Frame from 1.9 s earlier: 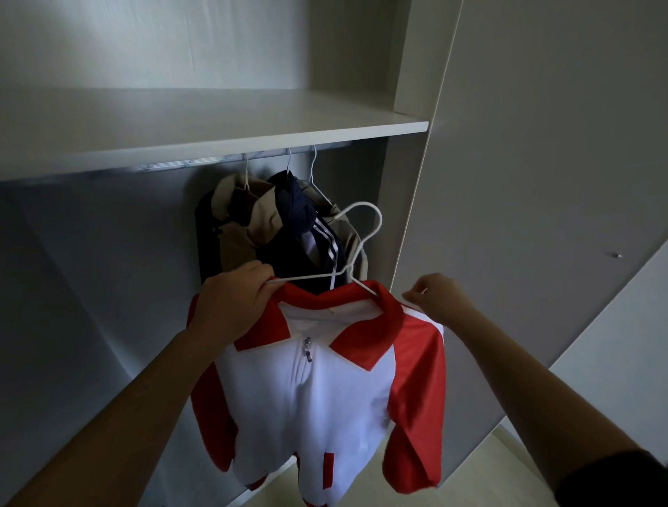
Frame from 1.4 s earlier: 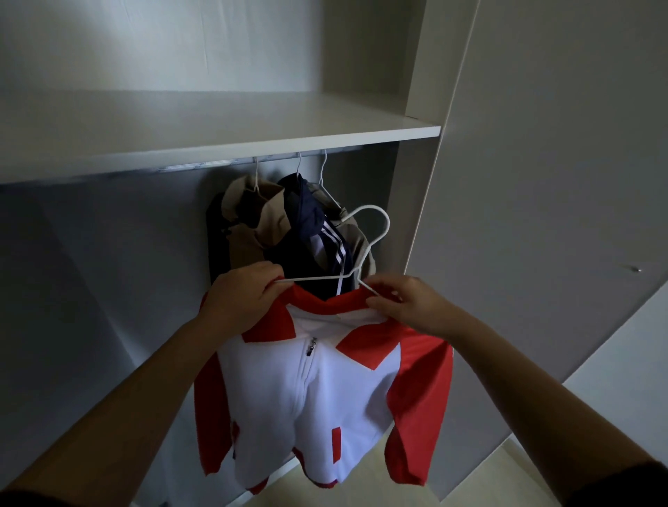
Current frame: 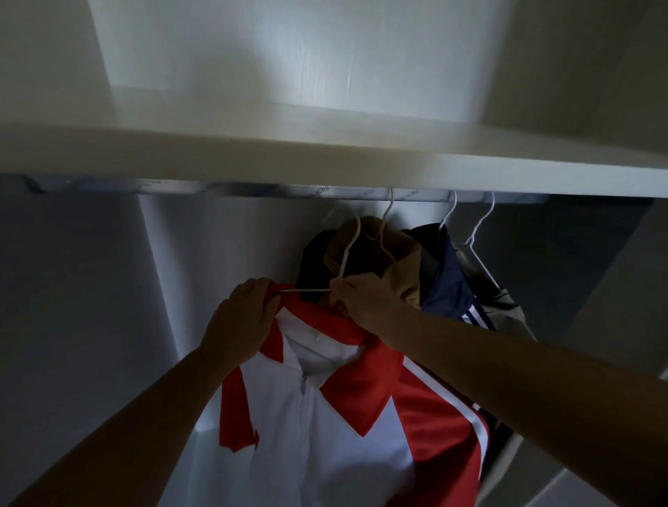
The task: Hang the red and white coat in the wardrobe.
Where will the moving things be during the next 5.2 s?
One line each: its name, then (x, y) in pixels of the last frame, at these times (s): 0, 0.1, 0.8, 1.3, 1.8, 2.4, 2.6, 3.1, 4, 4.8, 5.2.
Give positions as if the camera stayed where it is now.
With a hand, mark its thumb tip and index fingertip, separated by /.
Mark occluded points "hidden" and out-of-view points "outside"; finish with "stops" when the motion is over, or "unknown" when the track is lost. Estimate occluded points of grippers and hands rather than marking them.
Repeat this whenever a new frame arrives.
red and white coat on hanger: (344, 418) (337, 391) (306, 353) (308, 352) (306, 336) (294, 352) (299, 355) (302, 359) (305, 366) (299, 376) (300, 372)
left hand: (275, 294)/(272, 290) (269, 273)/(268, 271) (245, 244)/(249, 250) (258, 246)/(242, 255) (236, 222)/(245, 218) (244, 287)/(241, 291) (243, 289)/(243, 291) (257, 344)/(255, 336) (283, 336)/(274, 337) (262, 340)/(264, 358) (281, 338)/(274, 339)
right hand: (331, 278)/(329, 305) (323, 254)/(322, 280) (299, 240)/(293, 263) (324, 273)/(323, 296) (339, 253)/(336, 252) (286, 306)/(273, 293) (276, 337)/(274, 327) (285, 315)/(287, 319) (282, 318)/(286, 324) (277, 343)/(269, 341) (264, 311)/(265, 312)

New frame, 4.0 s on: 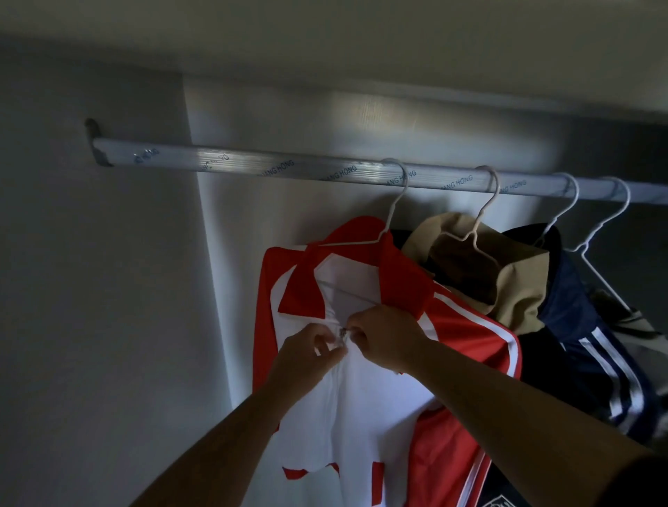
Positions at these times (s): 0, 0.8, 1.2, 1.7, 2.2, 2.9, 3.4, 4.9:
red and white coat on hanger: (371, 382) (364, 393) (366, 389) (369, 376) (376, 374) (381, 398) (375, 413) (322, 468)
tan and black jacket on hanger: (522, 350) (522, 350) (522, 350) (522, 350) (522, 350) (522, 350) (522, 350) (528, 449)
left hand: (345, 343)/(335, 344) (323, 346)/(324, 366) (343, 345)/(334, 345) (339, 352)/(330, 358) (378, 271)/(361, 271) (379, 261)/(388, 270) (354, 274)/(372, 271) (333, 342)/(330, 354)
right hand: (347, 323)/(349, 330) (340, 351)/(332, 348) (331, 313)/(330, 314) (344, 266)/(351, 274) (432, 310)/(432, 300) (401, 378)/(412, 350) (380, 410)/(393, 391) (497, 365)/(493, 350)

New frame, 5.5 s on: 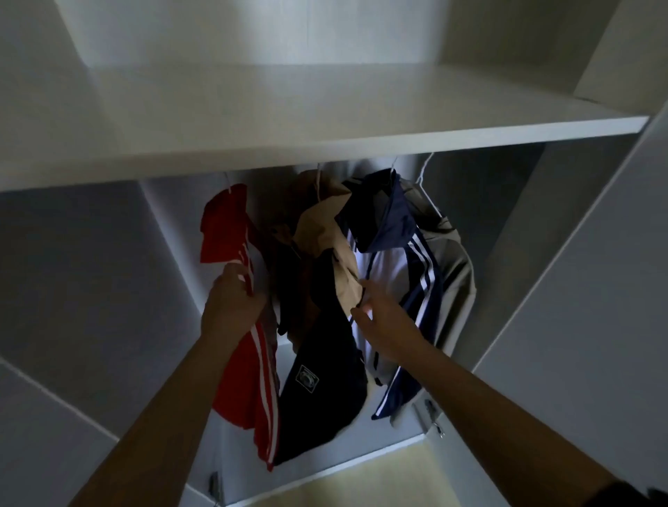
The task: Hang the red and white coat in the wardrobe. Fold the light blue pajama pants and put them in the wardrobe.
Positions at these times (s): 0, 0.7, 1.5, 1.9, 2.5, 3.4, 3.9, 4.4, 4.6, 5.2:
tan and black jacket on hanger: (324, 319) outside hidden hidden hidden hidden hidden hidden hidden hidden
left hand: (259, 295)/(248, 271) outside unknown
right hand: (351, 305)/(357, 280) outside unknown

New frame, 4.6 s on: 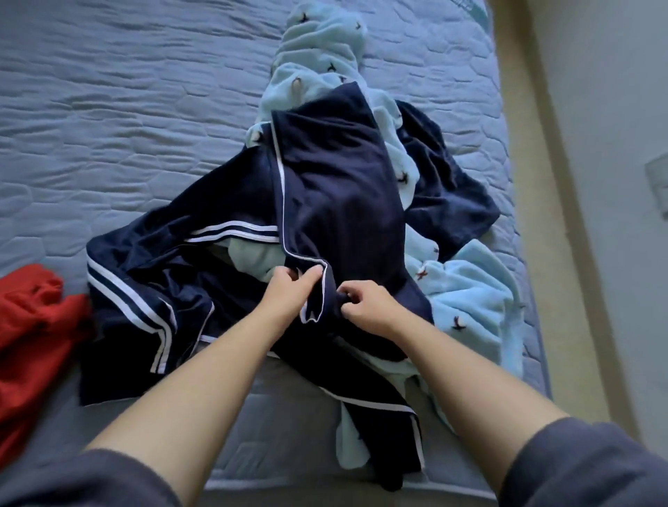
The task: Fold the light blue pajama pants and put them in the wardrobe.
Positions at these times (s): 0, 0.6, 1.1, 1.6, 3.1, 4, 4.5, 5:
navy jacket with white stripes: (183, 272) (183, 272) (183, 272) (183, 272) (183, 272) (136, 220) (111, 339) (111, 339)
navy pants with white piping: (339, 214) (269, 267) (97, 305) stops
light blue pajama top: (454, 308) (419, 313) (410, 321) (318, 346) (300, 381) (272, 396) stops
light blue pajama pants: (318, 68) (318, 68) (318, 68) (318, 68) (318, 68) (324, 156) (435, 106) (444, 186)
left hand: (320, 267)/(302, 275) (273, 330)/(275, 273) (375, 299)/(370, 295) (217, 354)/(198, 331) (257, 314)/(279, 263) (264, 230)/(225, 170) unknown
right hand: (347, 308)/(335, 306) (416, 343)/(413, 296) (436, 315)/(440, 319) (411, 290)/(407, 299) (386, 304)/(381, 288) (376, 119)/(362, 127) unknown

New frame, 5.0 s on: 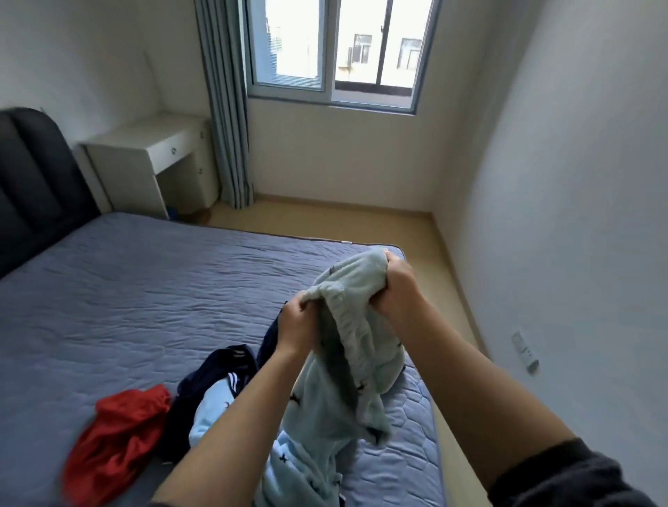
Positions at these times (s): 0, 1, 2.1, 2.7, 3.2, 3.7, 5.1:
light blue pajama pants: (344, 345) (321, 358) (317, 354) (327, 368) (362, 391) (359, 368) (316, 149)
left hand: (322, 295)/(325, 303) (225, 285)/(231, 290) (229, 252)/(244, 260) (214, 243)/(217, 246) (319, 296)/(333, 300) (303, 340)/(298, 336) outside
right hand: (376, 255)/(358, 262) (411, 273)/(403, 272) (447, 312)/(429, 300) (469, 317)/(446, 308) (420, 285)/(404, 287) (488, 274)/(451, 280) outside

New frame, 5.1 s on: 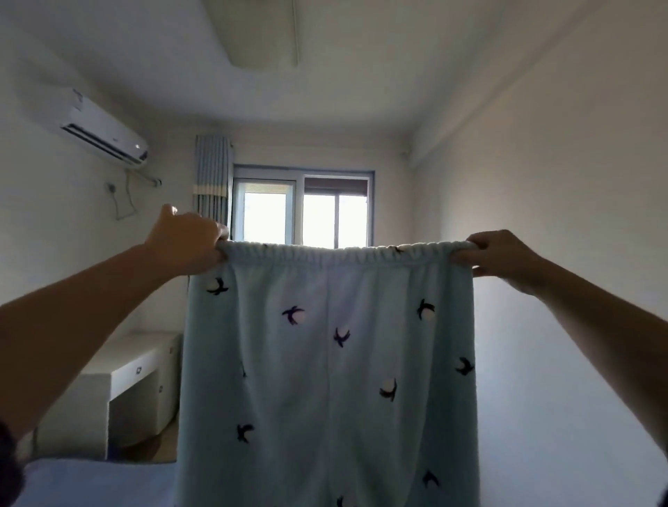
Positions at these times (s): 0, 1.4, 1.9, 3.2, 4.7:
light blue pajama pants: (329, 376) (302, 479) outside outside outside
left hand: (224, 244)/(216, 247) (329, 368)/(332, 357) (311, 435)/(321, 436) outside outside
right hand: (452, 260)/(462, 263) (346, 380)/(343, 361) (357, 468)/(353, 453) (400, 485)/(395, 467) outside

